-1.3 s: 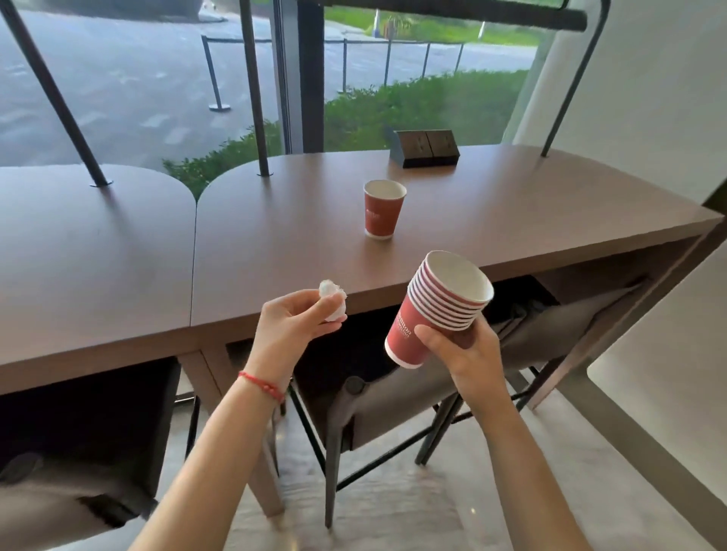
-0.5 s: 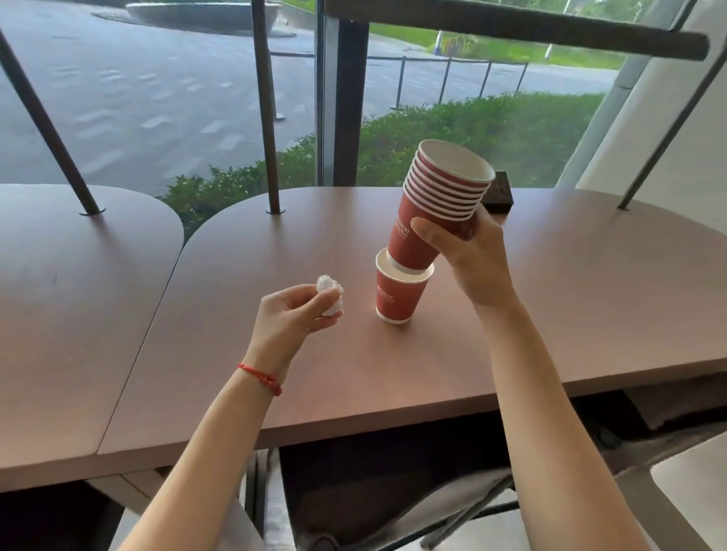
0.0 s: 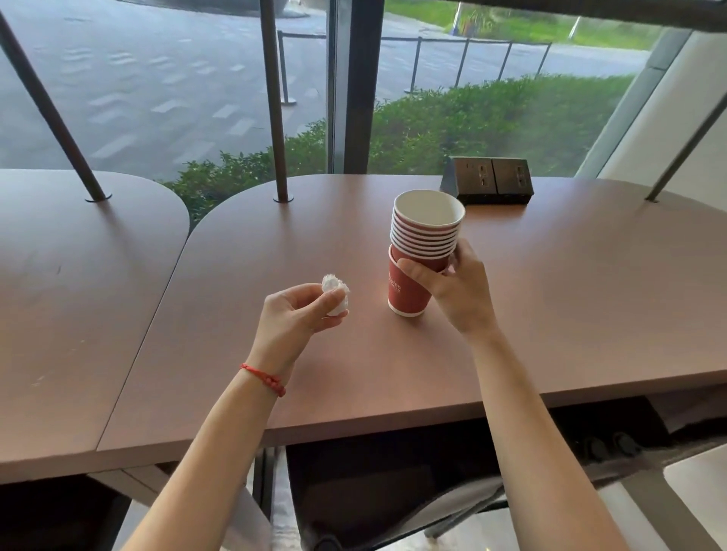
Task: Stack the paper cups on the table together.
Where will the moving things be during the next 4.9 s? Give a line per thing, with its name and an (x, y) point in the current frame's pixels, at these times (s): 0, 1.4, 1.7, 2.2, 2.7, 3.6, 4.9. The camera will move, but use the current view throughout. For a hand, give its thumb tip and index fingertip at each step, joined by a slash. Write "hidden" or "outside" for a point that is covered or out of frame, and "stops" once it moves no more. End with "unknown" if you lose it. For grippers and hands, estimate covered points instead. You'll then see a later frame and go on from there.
stack of red paper cups: (425, 233) (592, 526) outside hidden hidden hidden hidden
crumpled white tissue: (335, 293) (415, 462) outside outside hidden hidden hidden
red paper cup: (410, 286) outside outside hidden hidden hidden hidden
left hand: (343, 287)/(347, 291) (430, 459)/(436, 464) outside outside unknown
right hand: (399, 264)/(424, 238) outside/(579, 503) outside unknown

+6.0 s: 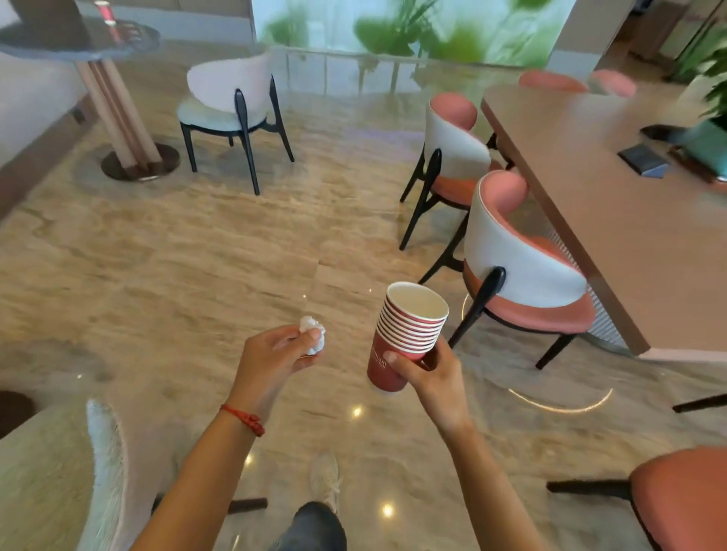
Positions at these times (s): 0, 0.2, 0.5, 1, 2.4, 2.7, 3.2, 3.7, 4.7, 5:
stack of red paper cups: (409, 327) (386, 243) (352, 182) (267, 129) outside outside outside outside outside outside
crumpled white tissue: (312, 334) (311, 249) (290, 197) (225, 158) outside outside outside outside outside outside
red paper cup: (389, 367) (369, 276) (342, 210) (273, 153) outside outside outside outside outside hidden
left hand: (318, 329)/(325, 330) (315, 247)/(318, 249) (292, 195)/(295, 194) (224, 155)/(230, 154) outside outside outside outside outside outside
right hand: (384, 355)/(402, 325) (364, 267)/(380, 244) (337, 204)/(349, 180) (266, 148)/(264, 136) outside outside outside outside outside outside

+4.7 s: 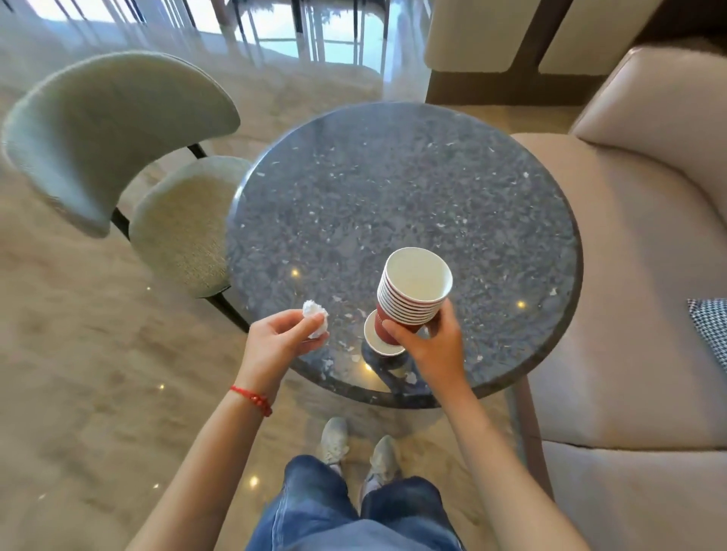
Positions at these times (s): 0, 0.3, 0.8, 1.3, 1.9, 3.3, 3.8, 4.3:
stack of red paper cups: (412, 291) (399, 303) (389, 328) (375, 316) (315, 302) outside outside hidden
crumpled white tissue: (315, 318) (314, 324) (314, 326) (297, 323) (233, 367) outside outside hidden
red paper cup: (383, 336) (383, 336) (370, 343) (357, 351) (314, 352) outside outside outside
left hand: (323, 312)/(328, 313) (322, 321)/(327, 321) (321, 322)/(325, 321) (304, 318)/(306, 319) (235, 360)/(240, 358) outside outside unknown
right hand: (382, 328)/(410, 299) (373, 336)/(401, 304) (361, 356)/(396, 316) (351, 348)/(374, 320) (303, 354)/(312, 303) outside outside outside

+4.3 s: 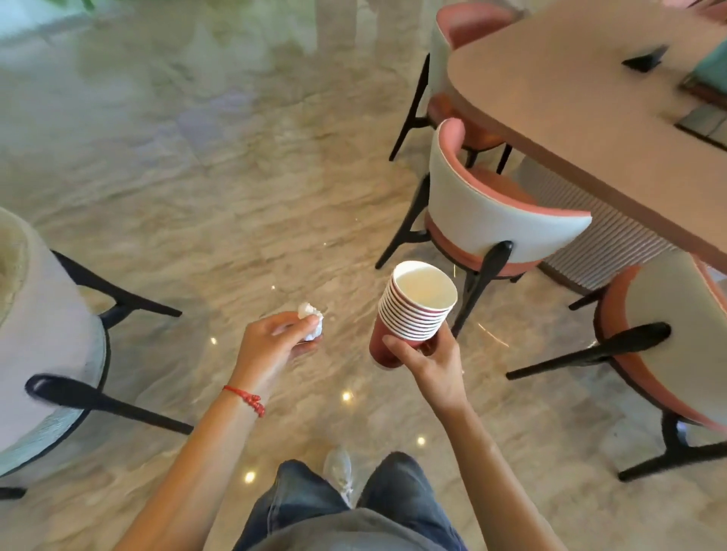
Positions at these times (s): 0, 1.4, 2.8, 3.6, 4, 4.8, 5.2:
stack of red paper cups: (415, 306) (195, 43) outside outside outside outside outside
crumpled white tissue: (310, 320) (143, 59) outside outside outside outside outside
red paper cup: (390, 344) (196, 73) outside outside outside outside outside
left hand: (317, 317)/(322, 320) (144, 56)/(146, 55) outside outside outside outside outside
right hand: (386, 340)/(406, 312) (188, 64)/(193, 51) outside outside outside outside outside

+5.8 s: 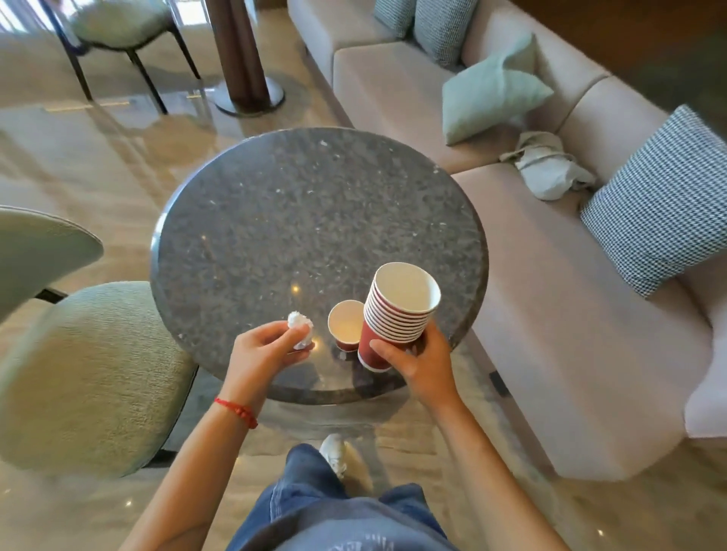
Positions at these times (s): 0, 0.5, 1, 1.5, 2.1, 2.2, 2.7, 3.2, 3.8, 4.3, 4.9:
stack of red paper cups: (399, 310) (363, 281) (344, 307) (347, 305) (327, 306) (308, 313) (82, 534) outside outside hidden hidden
crumpled white tissue: (300, 329) (289, 298) (268, 317) (261, 327) (252, 373) (231, 397) outside outside hidden hidden hidden
red paper cup: (348, 325) (348, 325) (347, 330) (346, 334) (333, 350) (317, 361) outside outside outside hidden hidden
left hand: (308, 323)/(314, 327) (296, 293)/(301, 296) (274, 310)/(278, 315) (268, 323)/(272, 324) (255, 366)/(259, 364) (236, 389)/(239, 385) outside outside unknown
right hand: (370, 350)/(391, 315) (340, 316)/(361, 286) (329, 337)/(350, 296) (327, 338)/(346, 306) (325, 354)/(325, 313) (310, 367)/(307, 326) outside/(91, 539) outside outside unknown

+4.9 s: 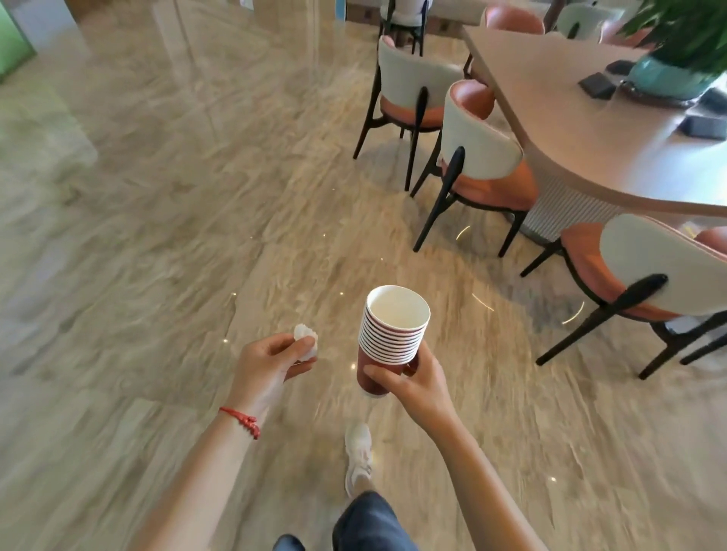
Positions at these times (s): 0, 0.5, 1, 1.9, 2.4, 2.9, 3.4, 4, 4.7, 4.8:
stack of red paper cups: (393, 331) (387, 171) (324, 115) (309, 26) (292, 6) outside outside outside outside outside
crumpled white tissue: (306, 342) (320, 184) (282, 119) (280, 35) (268, 6) outside outside outside outside outside
red paper cup: (375, 374) (375, 199) (316, 135) (303, 39) (286, 16) outside outside outside outside outside
left hand: (311, 336)/(313, 338) (324, 181)/(327, 186) (285, 119)/(287, 120) (282, 35)/(283, 34) (271, 7)/(272, 6) outside outside outside outside outside
right hand: (366, 371)/(384, 339) (369, 194)/(381, 178) (311, 130)/(320, 122) (300, 36)/(306, 31) (284, 14)/(289, 11) outside outside outside outside outside

